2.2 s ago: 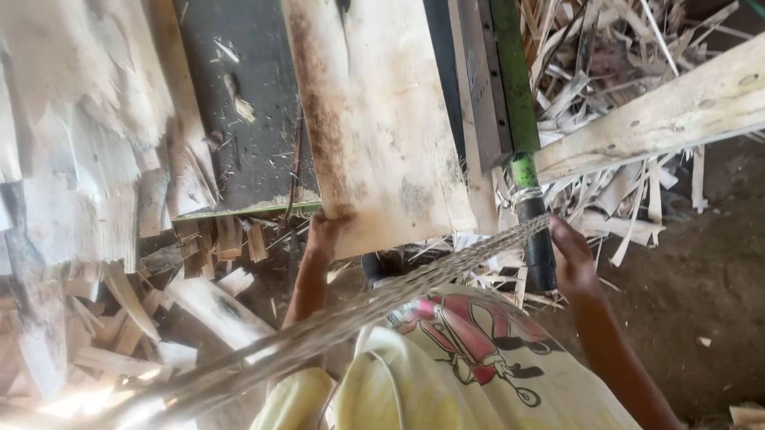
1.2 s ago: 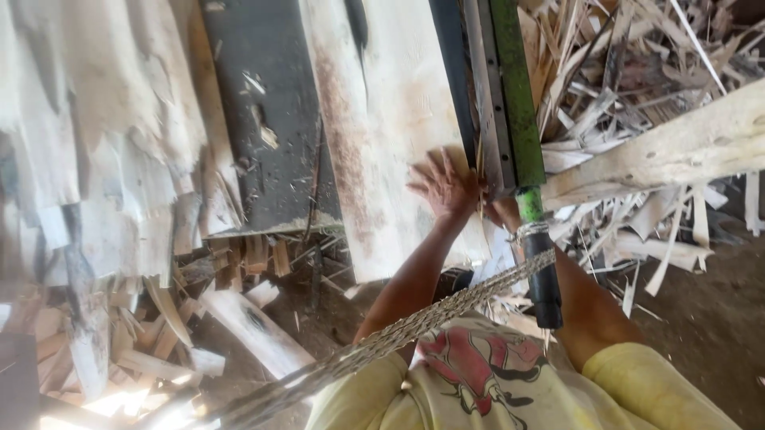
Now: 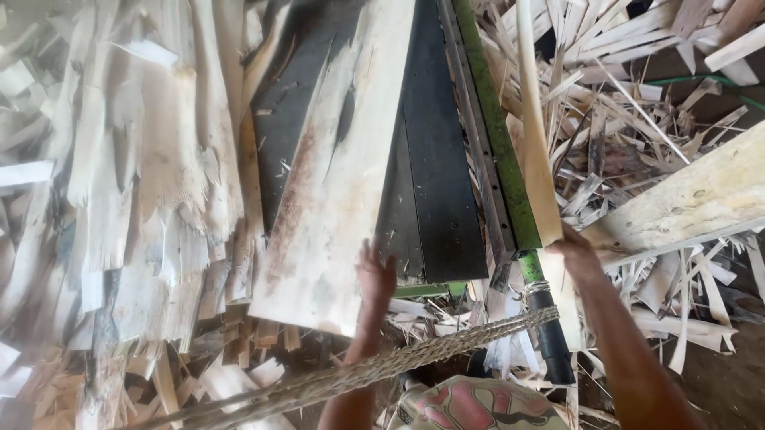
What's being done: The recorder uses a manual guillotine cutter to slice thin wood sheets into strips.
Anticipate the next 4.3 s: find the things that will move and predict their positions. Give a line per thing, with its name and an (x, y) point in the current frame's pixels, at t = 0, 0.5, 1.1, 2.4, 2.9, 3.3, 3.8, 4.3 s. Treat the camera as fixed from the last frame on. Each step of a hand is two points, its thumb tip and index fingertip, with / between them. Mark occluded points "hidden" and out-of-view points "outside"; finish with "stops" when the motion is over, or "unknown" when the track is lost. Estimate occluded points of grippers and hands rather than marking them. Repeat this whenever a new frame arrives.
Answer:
wide wood veneer sheet with brown stain: (341, 173) (346, 160) (304, 180) (300, 205) stops
long narrow pale veneer strip: (538, 149) (578, 150) (510, 142) (422, 161) (429, 180) (453, 177) (462, 163) (464, 166)
green guillotine blade arm with black handle: (496, 155) (496, 155) (496, 155) (496, 155) (509, 190) (504, 185) (493, 173) (469, 181)
left hand: (396, 250)/(376, 230) (318, 245)/(281, 259) (306, 281)/(298, 281) (423, 230)/(425, 221) (437, 259)/(432, 241) (460, 255)/(441, 228) (464, 234)/(448, 209) (459, 225)/(448, 203)
right hand: (553, 242)/(555, 221) (570, 173)/(567, 145) (486, 158)/(500, 133) (577, 312)/(549, 295) (580, 295)/(554, 291) (537, 321)/(546, 292) (536, 320)/(550, 291) (526, 315)/(534, 292)

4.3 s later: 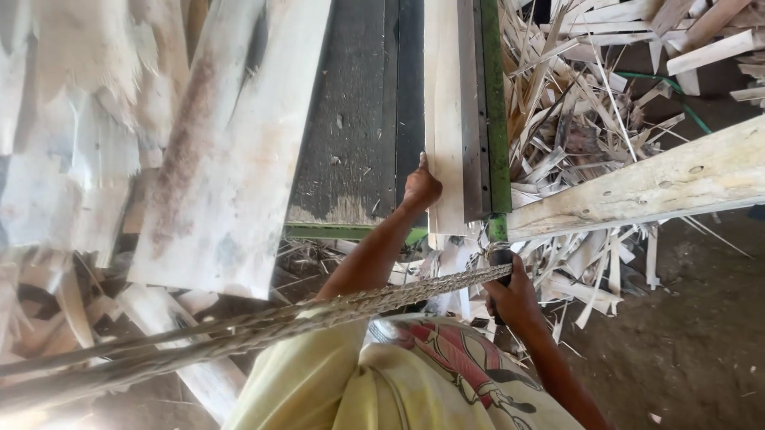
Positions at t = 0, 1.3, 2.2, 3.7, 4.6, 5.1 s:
long narrow pale veneer strip: (445, 113) (443, 121) (421, 117) (270, 155) (218, 168) (247, 129)
green guillotine blade arm with black handle: (488, 125) (470, 137) (524, 120) (524, 120) (524, 120) (530, 129)
left hand: (427, 177)/(420, 151) (431, 184)/(416, 151) (404, 196)/(406, 190) (227, 263)/(235, 246) (269, 174)/(260, 163) (284, 134)/(294, 136)
right hand: (487, 276)/(498, 255) (469, 279)/(483, 263) (416, 272)/(410, 266) (227, 199)/(224, 192) (424, 214)/(414, 204) (510, 279)/(522, 257)

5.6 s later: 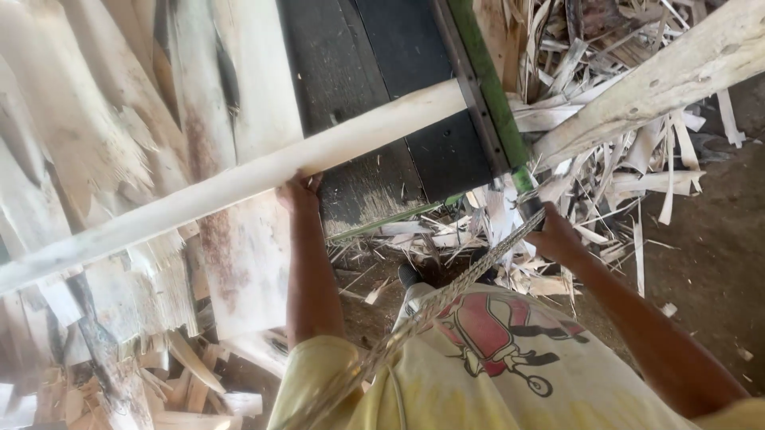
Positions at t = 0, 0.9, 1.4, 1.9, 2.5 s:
long narrow pale veneer strip: (245, 179) (409, 103) (412, 90) (431, 82) (436, 80)
green guillotine blade arm with black handle: (484, 90) (505, 52) (502, 58) (504, 59) (477, 82)
left hand: (295, 172)/(295, 168) (421, 162)/(416, 160) (455, 211)/(431, 181) (464, 185)/(433, 150) (461, 178)/(432, 145)
right hand: (531, 238)/(544, 209) (542, 230)/(554, 205) (546, 234)/(551, 208) (555, 237)/(557, 203) (539, 234)/(545, 205)

